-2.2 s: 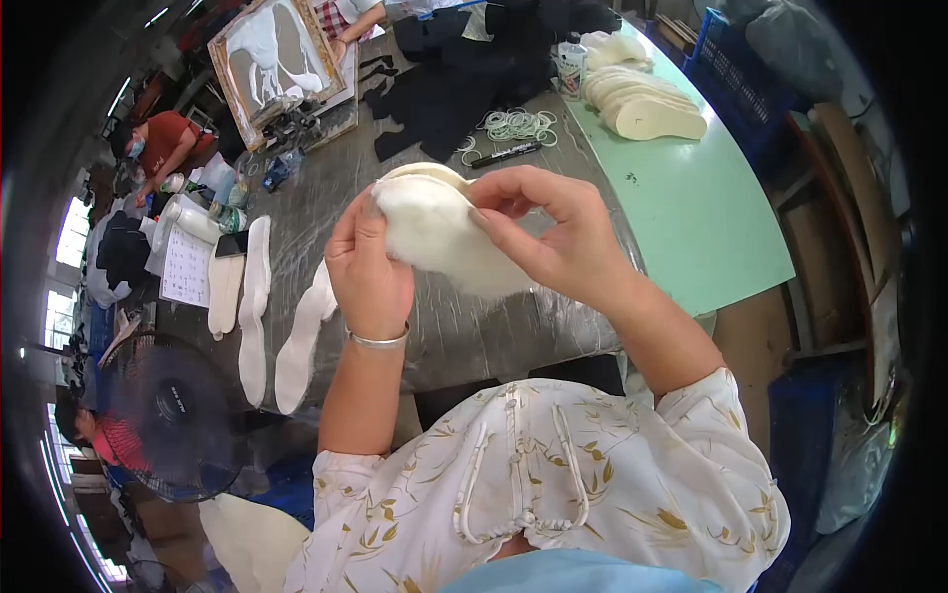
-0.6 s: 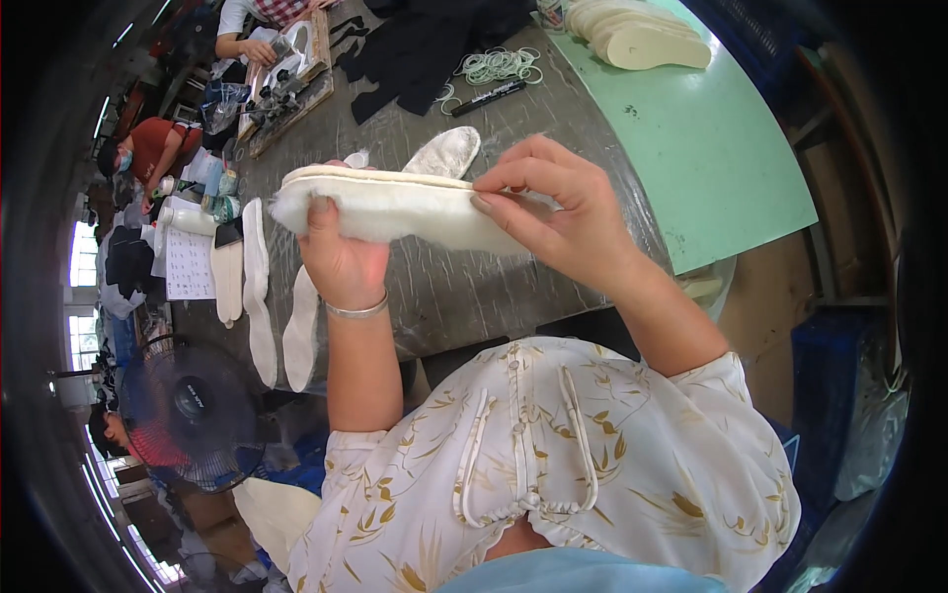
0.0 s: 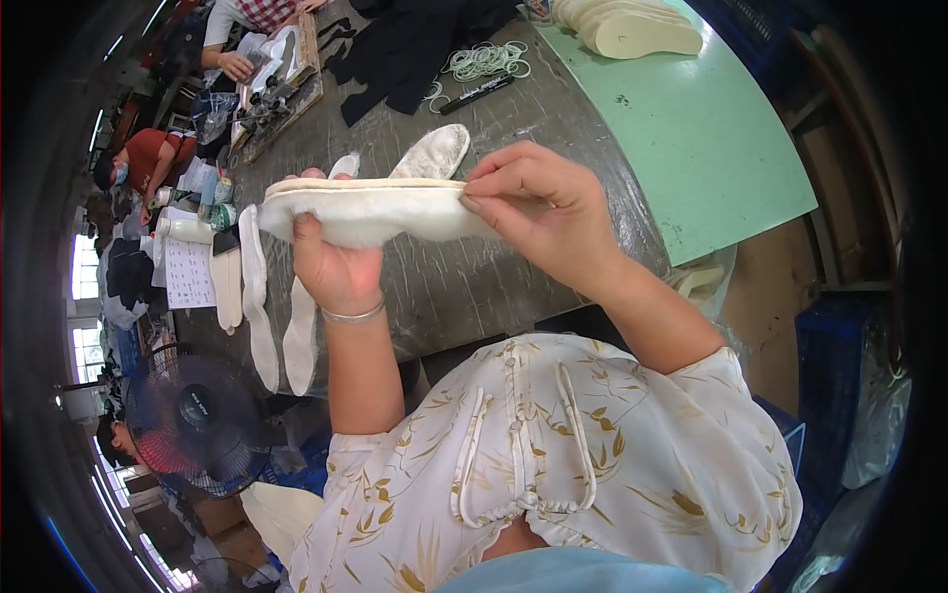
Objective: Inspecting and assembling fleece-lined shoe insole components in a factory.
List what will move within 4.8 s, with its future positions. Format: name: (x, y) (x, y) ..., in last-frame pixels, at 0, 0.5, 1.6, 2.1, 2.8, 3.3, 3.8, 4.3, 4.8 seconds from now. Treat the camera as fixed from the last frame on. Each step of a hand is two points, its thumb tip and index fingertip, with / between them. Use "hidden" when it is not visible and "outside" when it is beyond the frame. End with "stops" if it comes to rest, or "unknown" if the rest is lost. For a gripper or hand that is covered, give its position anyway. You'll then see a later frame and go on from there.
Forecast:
cream foam insole with white fleece lining: (397, 209) (392, 208) (423, 196) (427, 194) (486, 243) (482, 248) (474, 249) (480, 246) (481, 242)
left hand: (300, 223)/(292, 182) (302, 214)/(290, 176) (415, 187)/(409, 153) (436, 214)/(415, 150) (440, 264)/(445, 254) (461, 275)/(448, 250) (458, 265)/(452, 245) (465, 267)/(462, 245) (469, 256)/(465, 239)
right hand: (477, 203)/(472, 193) (465, 200)/(463, 188) (426, 160)/(412, 141) (458, 131)/(446, 125) (555, 211)/(540, 182) (530, 230)/(523, 221) (509, 239)/(497, 230) (496, 239)/(496, 230) (500, 232)/(483, 207)

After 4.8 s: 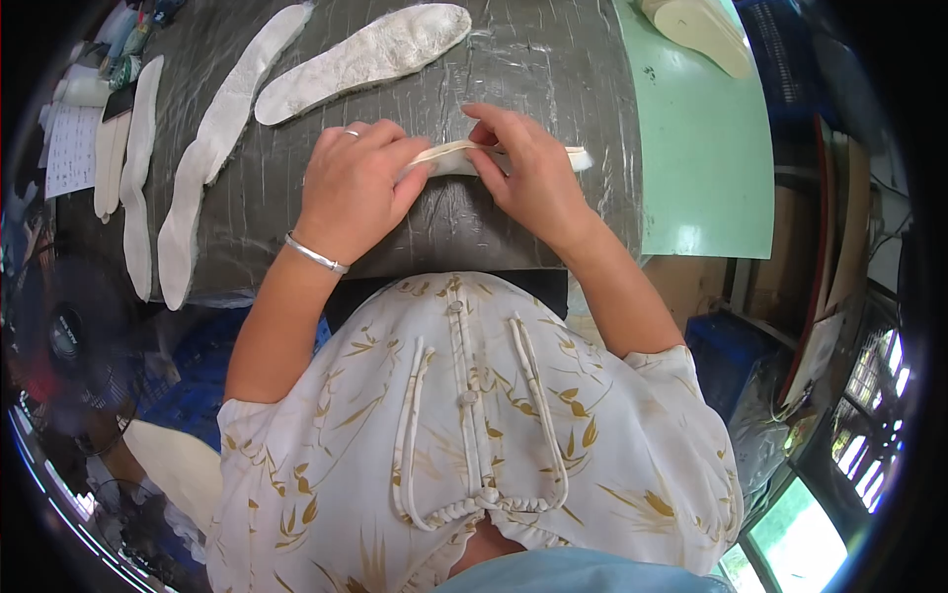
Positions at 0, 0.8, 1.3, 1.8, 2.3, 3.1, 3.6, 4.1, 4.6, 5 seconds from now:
cream foam insole with white fleece lining: (449, 159) (466, 157) (457, 160) (449, 166) (434, 167) (465, 166) (439, 168) (464, 169) (481, 158) (498, 162)
left hand: (427, 172)/(428, 149) (456, 160)/(459, 140) (449, 164)/(466, 145) (391, 184)/(397, 147) (360, 175)/(367, 162) (365, 178)/(372, 159) (365, 184)/(373, 168) (350, 197)/(368, 174) (327, 188)/(345, 165) (477, 216)/(484, 122)
right hand: (475, 153)/(470, 118) (511, 163)/(510, 154) (508, 153)/(509, 123) (531, 162)/(527, 152) (536, 161)/(532, 149) (550, 180)/(542, 145) (495, 159)/(494, 150) (572, 172)/(566, 154) (590, 183)/(592, 164) (587, 185)/(589, 166)

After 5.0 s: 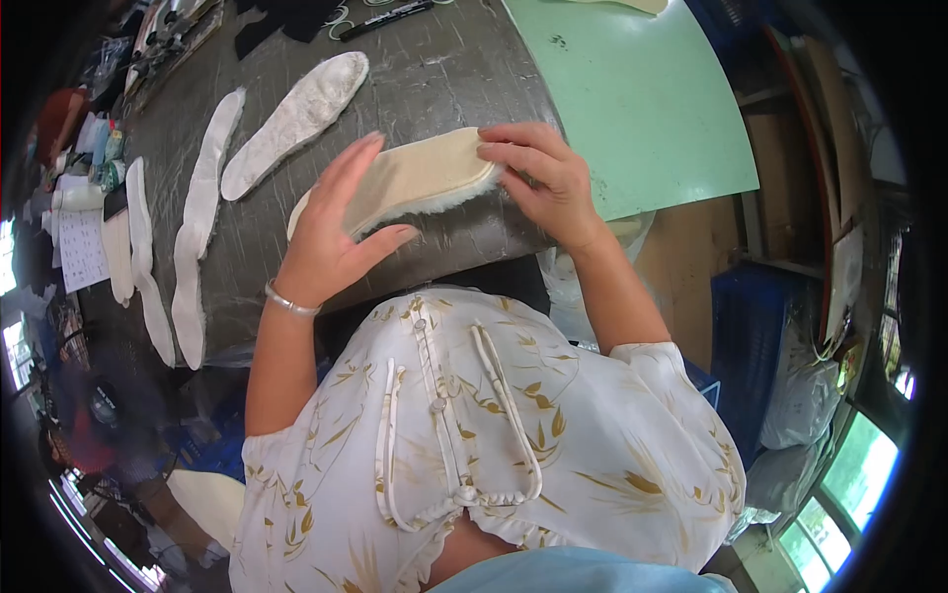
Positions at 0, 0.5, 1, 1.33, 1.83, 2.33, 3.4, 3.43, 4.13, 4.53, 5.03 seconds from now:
cream foam insole with white fleece lining: (403, 178) (364, 174) (340, 180) (335, 155) (301, 161) (311, 162) (357, 144) (356, 145) (370, 162) (357, 176) (383, 167)
left hand: (400, 231)/(377, 149) (412, 205)/(374, 112) (361, 165)/(351, 99) (323, 144)/(329, 125) (221, 129)/(256, 119) (254, 117)/(281, 119) (346, 176)/(333, 136) (345, 178)/(333, 137) (360, 186)/(357, 150) (382, 167)/(372, 121) (358, 168)/(356, 143)
right hand: (499, 170)/(485, 152) (414, 198)/(412, 167) (377, 143)/(369, 141) (352, 148)/(351, 137) (370, 191)/(353, 157) (364, 166)/(351, 151) (419, 146)/(400, 106) (414, 141)/(395, 105) (398, 122)/(387, 110) (398, 140)/(384, 127) (435, 153)/(427, 130)

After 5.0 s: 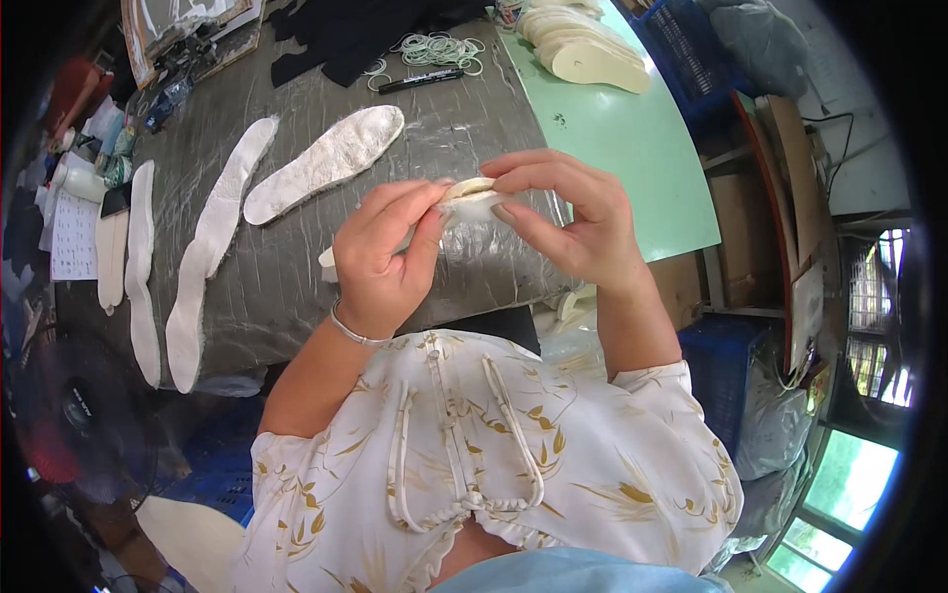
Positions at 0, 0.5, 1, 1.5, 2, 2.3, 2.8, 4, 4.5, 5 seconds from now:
cream foam insole with white fleece lining: (462, 211) (437, 223) (391, 204) (390, 198) (396, 196) (402, 200) (403, 186) (388, 181) (391, 187) (387, 190)
left hand: (435, 208)/(445, 186) (445, 219)/(447, 193) (337, 186)/(339, 160) (329, 177)/(338, 150) (341, 176)/(347, 149) (360, 185)/(359, 148) (356, 165)/(353, 128) (318, 162)/(327, 131) (326, 161)/(306, 137) (326, 172)/(303, 143)
right hand: (505, 205)/(505, 187) (487, 207)/(498, 200) (444, 210)/(450, 188) (433, 185)/(443, 179) (442, 164)/(429, 158) (428, 174)/(424, 160) (436, 160)/(434, 144) (414, 171)/(421, 167) (407, 192)/(422, 141) (411, 194)/(406, 173)

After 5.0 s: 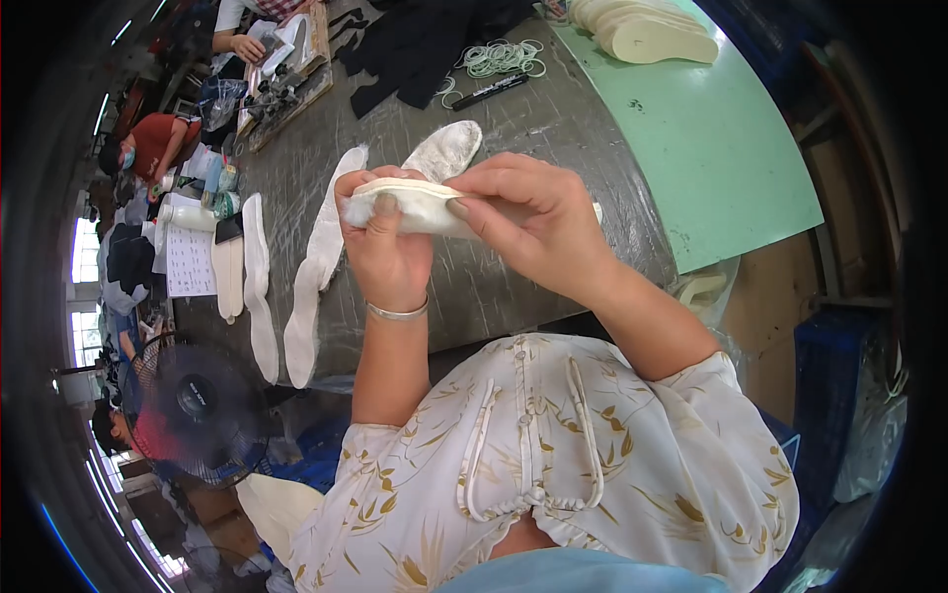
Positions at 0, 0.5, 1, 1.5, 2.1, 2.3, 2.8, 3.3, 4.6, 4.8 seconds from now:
cream foam insole with white fleece lining: (441, 211) (450, 211) (457, 207) (422, 201) (492, 158) (499, 153) (481, 161) (455, 174) (500, 170) (504, 165)
left hand: (385, 203)/(364, 180) (402, 201)/(385, 178) (360, 167)/(382, 155) (294, 181)/(318, 171) (423, 145)/(440, 138) (418, 139)/(439, 134) (392, 147)/(415, 151) (371, 158)/(391, 154) (439, 126)/(482, 135) (456, 115)/(502, 140)
right hand: (463, 212)/(456, 193) (471, 202)/(450, 188) (478, 191)/(472, 180) (533, 219)/(520, 194) (557, 162)/(537, 163) (563, 162)/(539, 167) (557, 201)/(551, 148) (573, 196)/(566, 178) (534, 145)/(514, 144) (539, 150)/(520, 144)

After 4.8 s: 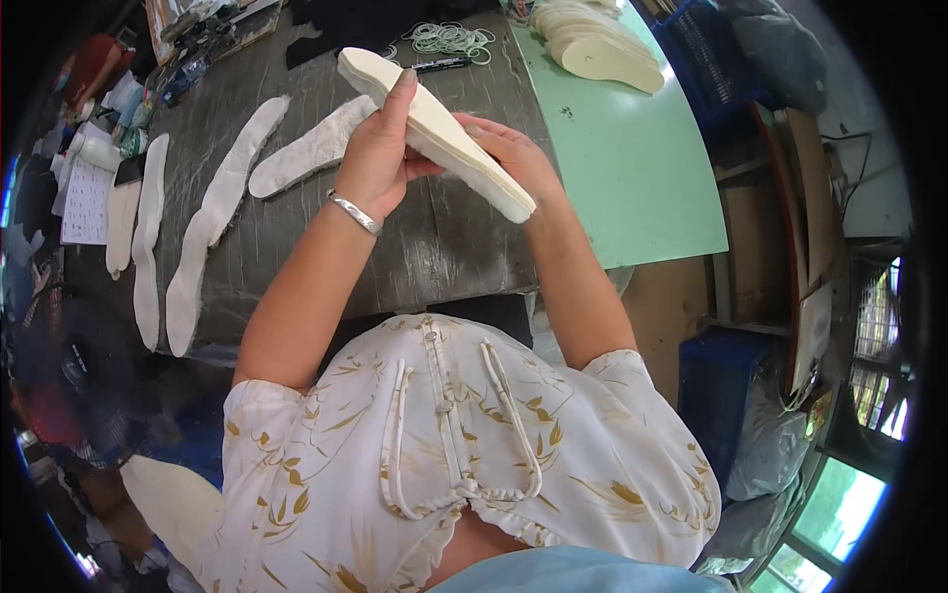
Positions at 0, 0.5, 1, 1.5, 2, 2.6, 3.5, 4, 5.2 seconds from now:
cream foam insole with white fleece lining: (437, 130) (423, 123) (615, 136) (619, 93) (624, 102) (626, 139) (621, 76) stops
white fleece insole liner: (313, 148) (313, 148) (313, 148) (313, 148) (313, 148) (336, 145) (379, 206) (379, 206) hidden
cream foam insole: (175, 508) (175, 508) (175, 508) (175, 508) (175, 508) (175, 508) (175, 508) (175, 508) (101, 522)
left hand: (403, 73)/(435, 111) (427, 106)/(428, 111) (451, 141)/(449, 137) (380, 219)/(379, 214) (334, 196)/(328, 184) (311, 187)/(295, 134) (328, 287)/(266, 231) (228, 486)/(201, 498) (230, 517)/(207, 516)
right hand: (469, 128)/(449, 120) (480, 157)/(487, 129) (646, 149)/(630, 151) (599, 85)/(610, 86) (618, 97)/(626, 76) (621, 127)/(616, 116) (493, 191)/(478, 128) (457, 143)/(445, 113) (81, 459)/(81, 447)

